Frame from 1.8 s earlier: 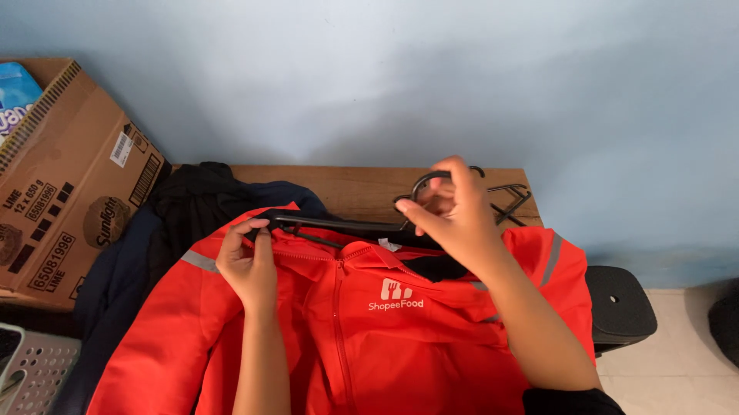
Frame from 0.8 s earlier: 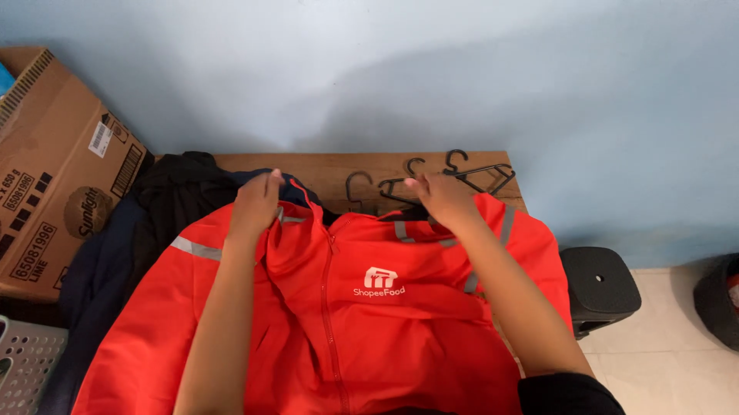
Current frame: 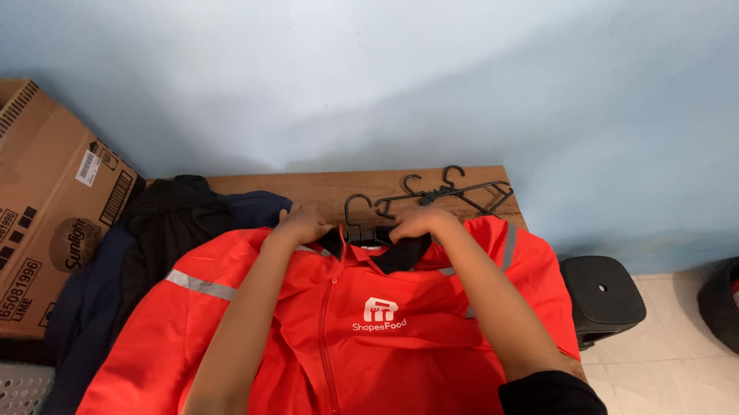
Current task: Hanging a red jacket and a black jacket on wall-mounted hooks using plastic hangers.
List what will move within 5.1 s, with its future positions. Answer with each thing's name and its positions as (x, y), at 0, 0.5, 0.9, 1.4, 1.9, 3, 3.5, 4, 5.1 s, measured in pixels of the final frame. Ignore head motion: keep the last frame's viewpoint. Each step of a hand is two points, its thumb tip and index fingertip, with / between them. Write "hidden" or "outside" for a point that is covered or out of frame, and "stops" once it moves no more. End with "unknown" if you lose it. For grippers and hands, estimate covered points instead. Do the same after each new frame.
red ShopeeFood jacket: (335, 340) (333, 336) (332, 334) (330, 335) (331, 327) (336, 325) (334, 322) (338, 322) (341, 322)
left hand: (328, 225)/(323, 225) (328, 219)/(329, 228) (323, 212)/(315, 213) (325, 216)/(310, 225) (300, 192)/(303, 190) (350, 295)/(327, 254) (335, 286)/(318, 278) (336, 272)/(317, 272) (357, 273)/(336, 273)
right hand: (395, 241)/(412, 238) (387, 207)/(384, 200) (379, 199)/(394, 197) (387, 241)/(379, 210) (391, 201)/(387, 176) (353, 225)/(361, 191) (329, 263)/(328, 247) (327, 263)/(330, 259) (357, 262)/(361, 259)

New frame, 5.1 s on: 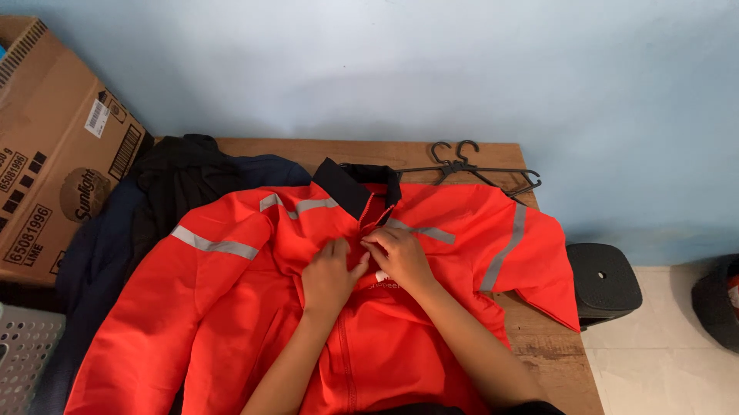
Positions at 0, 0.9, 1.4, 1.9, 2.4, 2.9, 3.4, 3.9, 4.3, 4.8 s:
left hand: (365, 256)/(343, 255) (351, 254)/(361, 234) (365, 250)/(374, 217) (336, 231)/(346, 225) (342, 244)/(355, 238) (344, 245)/(351, 239) (338, 240)/(346, 231) (336, 243)/(331, 247) (323, 241)/(320, 253) (322, 225)/(307, 223)
right hand: (366, 245)/(370, 242) (368, 251)/(370, 241) (370, 246)/(379, 242) (370, 244)/(379, 244) (370, 250)/(378, 246) (367, 259)/(376, 253) (366, 256)/(371, 256) (364, 272)/(363, 272) (361, 275)/(362, 275) (356, 267)/(363, 269)

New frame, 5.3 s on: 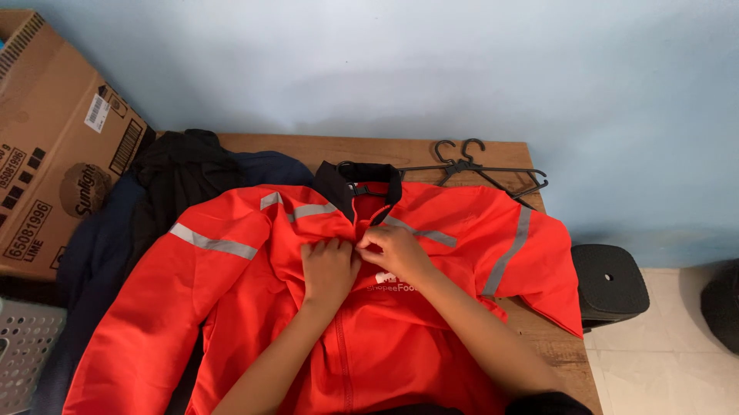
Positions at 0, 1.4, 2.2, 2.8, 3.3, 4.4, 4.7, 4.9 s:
red ShopeeFood jacket: (344, 309) (342, 299) (347, 299) (356, 371) (350, 412) outside outside outside
black plastic hanger: (357, 189) (357, 189) (375, 157) (392, 208) (478, 230) outside outside outside
left hand: (355, 257)/(344, 255) (338, 208)/(310, 178) (313, 195)/(286, 179) (282, 236)/(258, 210) (235, 290)/(230, 273) outside outside outside
right hand: (360, 253)/(365, 246) (389, 182)/(382, 157) (379, 166)/(390, 155) (391, 206)/(417, 182) (463, 211)/(497, 198) outside outside outside

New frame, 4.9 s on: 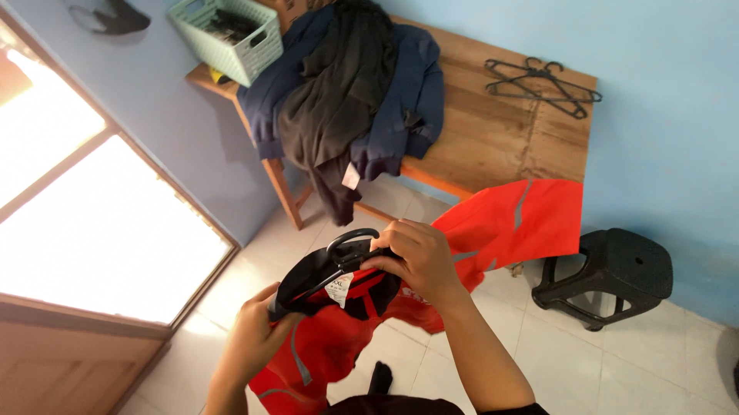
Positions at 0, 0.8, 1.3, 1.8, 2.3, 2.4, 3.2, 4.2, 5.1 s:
red ShopeeFood jacket: (364, 311) outside outside outside outside outside outside outside outside
black plastic hanger: (350, 259) (249, 369) (179, 383) (124, 411) (157, 400) (164, 399) (151, 389) (115, 393) outside
left hand: (301, 315)/(304, 297) outside outside outside outside outside outside outside outside
right hand: (362, 269)/(379, 247) (264, 369)/(275, 344) (310, 309)/(316, 307) (257, 350)/(278, 327) (270, 337)/(290, 318) (273, 342)/(296, 322) (259, 279)/(284, 267) (175, 360)/(186, 322) (71, 411)/(67, 408)

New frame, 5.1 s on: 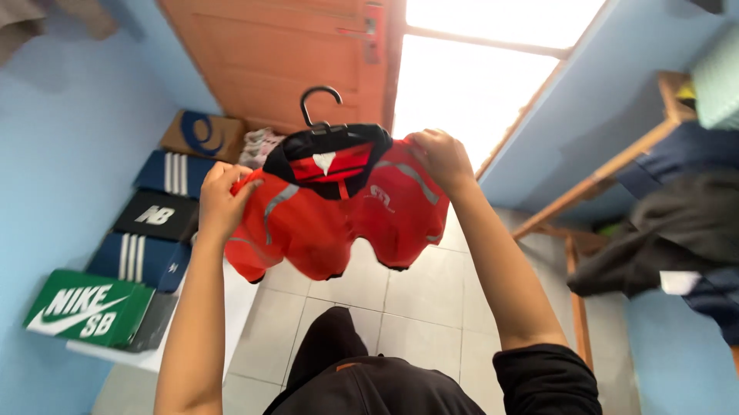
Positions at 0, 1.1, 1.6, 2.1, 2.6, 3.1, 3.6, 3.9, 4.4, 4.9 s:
red ShopeeFood jacket: (343, 216) (256, 222) (250, 191) (252, 147) (252, 91) (204, 44) outside outside outside outside
black plastic hanger: (322, 135) (222, 137) (217, 109) (219, 59) outside outside outside outside hidden hidden
left hand: (262, 182)/(251, 177) (166, 189)/(155, 189) (159, 157)/(148, 156) (164, 107)/(153, 107) (131, 4)/(114, 1) outside outside outside outside outside
right hand: (410, 148)/(410, 144) (311, 140)/(307, 129) (300, 117)/(298, 106) (294, 65)/(296, 55) outside outside outside outside outside unknown

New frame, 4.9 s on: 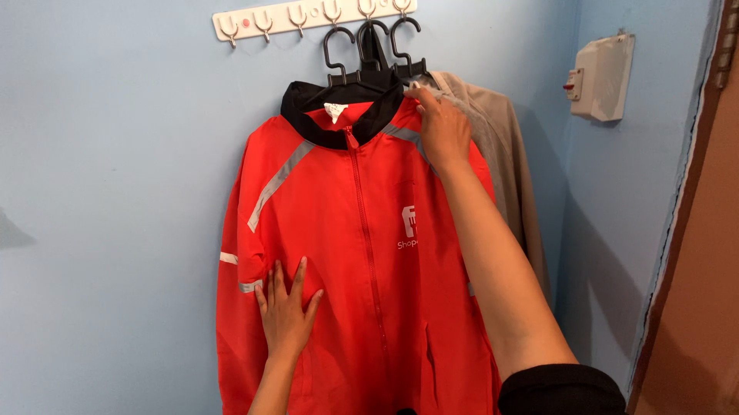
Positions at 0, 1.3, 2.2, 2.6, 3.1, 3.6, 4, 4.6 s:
red ShopeeFood jacket: (369, 256) (365, 271) (376, 272) (376, 271) (370, 265) (376, 263) (367, 265) (378, 262)
left hand: (321, 291)/(302, 258) (280, 364)/(274, 364) outside (246, 304)/(248, 298) (254, 276)/(256, 276) (188, 276)/(157, 266) (141, 268)/(138, 279) (404, 304)/(388, 292)
right hand: (419, 105)/(411, 93) (499, 344)/(517, 348) (545, 407)/(556, 376) (509, 276)/(516, 255) (471, 231)/(497, 195) (553, 204)/(541, 205) (546, 256)/(539, 251) (567, 251)/(544, 253)

